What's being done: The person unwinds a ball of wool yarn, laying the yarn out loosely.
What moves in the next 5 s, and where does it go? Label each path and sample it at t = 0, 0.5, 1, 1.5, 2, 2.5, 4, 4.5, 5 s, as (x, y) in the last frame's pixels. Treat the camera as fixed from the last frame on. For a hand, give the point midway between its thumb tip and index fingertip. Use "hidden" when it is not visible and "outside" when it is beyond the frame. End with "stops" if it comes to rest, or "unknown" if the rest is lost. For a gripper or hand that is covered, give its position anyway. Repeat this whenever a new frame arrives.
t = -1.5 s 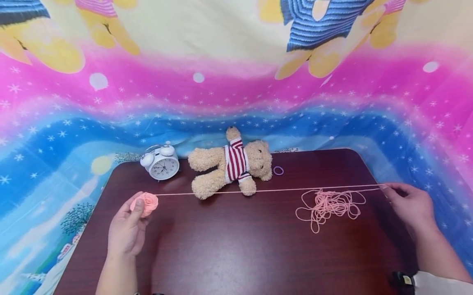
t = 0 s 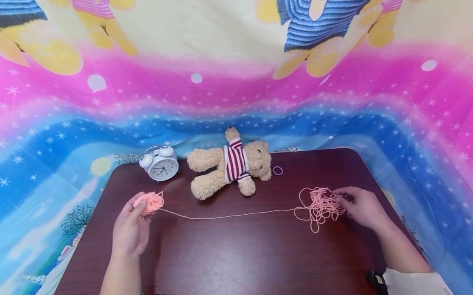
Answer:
ball of peach-pink yarn: (151, 202) (158, 202) (168, 201) (176, 201) (188, 202) (198, 203) (193, 204) (186, 202) (182, 204)
left hand: (141, 195) (150, 194) (161, 194) (169, 193) (181, 195) (193, 197) (185, 197) (178, 195) (175, 196)
right hand: (332, 195) (317, 193) (293, 193) (270, 195) (241, 203) (214, 212) (237, 197) (253, 192) (270, 184)

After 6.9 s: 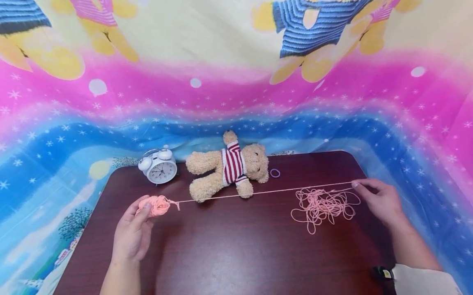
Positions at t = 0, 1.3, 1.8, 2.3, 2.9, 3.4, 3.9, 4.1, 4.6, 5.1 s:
ball of peach-pink yarn: (156, 206) (135, 210) (135, 209) (147, 206) (152, 199) (166, 200) (182, 200) (188, 201) (197, 203) (204, 205)
left hand: (146, 199) (122, 202) (122, 201) (135, 201) (148, 197) (163, 197) (178, 199) (184, 200) (193, 201) (200, 204)
right hand: (350, 183) (370, 182) (368, 183) (343, 191) (324, 196) (305, 195) (274, 199) (260, 202) (227, 211) (213, 213)

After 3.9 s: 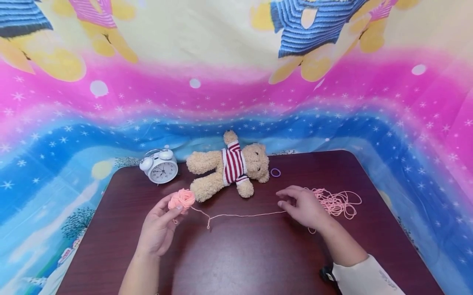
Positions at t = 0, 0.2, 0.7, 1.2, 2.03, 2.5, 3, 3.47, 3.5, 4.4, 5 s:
ball of peach-pink yarn: (183, 200) (188, 201) (198, 203) (204, 205) (201, 202) (200, 206) (193, 206) (186, 204) (185, 204) (173, 204) (165, 204)
left hand: (178, 199) (184, 200) (193, 201) (200, 203) (196, 201) (193, 203) (186, 203) (180, 201) (180, 201) (167, 201) (159, 201)
right hand: (274, 198) (260, 202) (227, 211) (213, 212) (211, 216) (225, 205) (243, 198) (261, 194) (262, 193) (297, 190) (325, 187)

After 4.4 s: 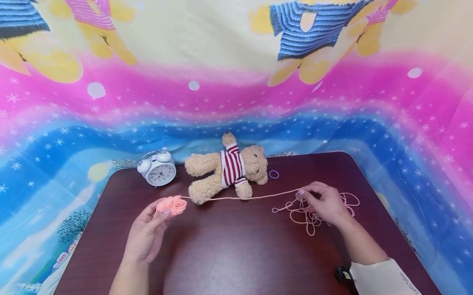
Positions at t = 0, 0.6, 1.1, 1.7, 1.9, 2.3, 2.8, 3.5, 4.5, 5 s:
ball of peach-pink yarn: (171, 206) (163, 206) (156, 207) (144, 208) (139, 209) (129, 208) (133, 209) (151, 207) (178, 206) (186, 205)
left hand: (166, 203) (157, 204) (151, 204) (138, 206) (134, 206) (122, 207) (128, 207) (146, 205) (172, 203) (179, 201)
right hand: (296, 191) (323, 189) (346, 188) (361, 190) (362, 191) (364, 191) (354, 192) (322, 196) (297, 195) (274, 199)

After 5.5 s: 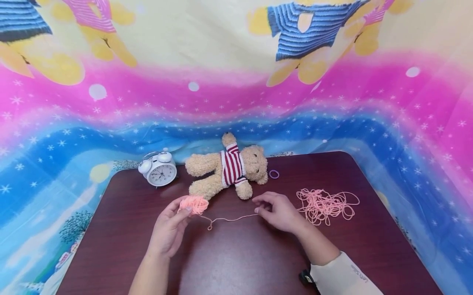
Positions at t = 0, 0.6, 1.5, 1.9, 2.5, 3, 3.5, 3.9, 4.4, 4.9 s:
ball of peach-pink yarn: (194, 205) (204, 204) (205, 204) (205, 204) (201, 205) (200, 218) (194, 220) (188, 217) (184, 216) (178, 214)
left hand: (188, 202) (197, 202) (199, 201) (199, 202) (195, 202) (193, 207) (189, 208) (185, 207) (180, 208) (175, 207)
right hand: (251, 205) (221, 213) (214, 218) (210, 219) (217, 215) (234, 202) (254, 188) (276, 181) (303, 179) (328, 178)

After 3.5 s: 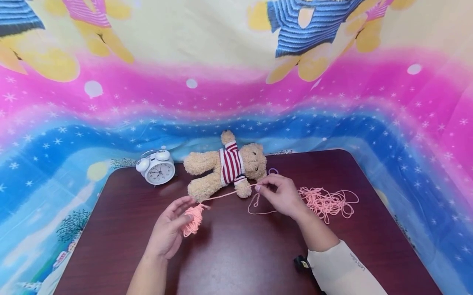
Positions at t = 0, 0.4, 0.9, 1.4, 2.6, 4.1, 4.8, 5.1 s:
ball of peach-pink yarn: (192, 220) (187, 216) (182, 215) (177, 213) (147, 212) (151, 209) (167, 205) (175, 206)
left hand: (188, 207) (183, 206) (178, 207) (174, 206) (141, 206) (145, 203) (160, 200) (168, 201)
right hand: (253, 187) (276, 180) (303, 178) (327, 177) (366, 179) (323, 194) (313, 193) (304, 192)

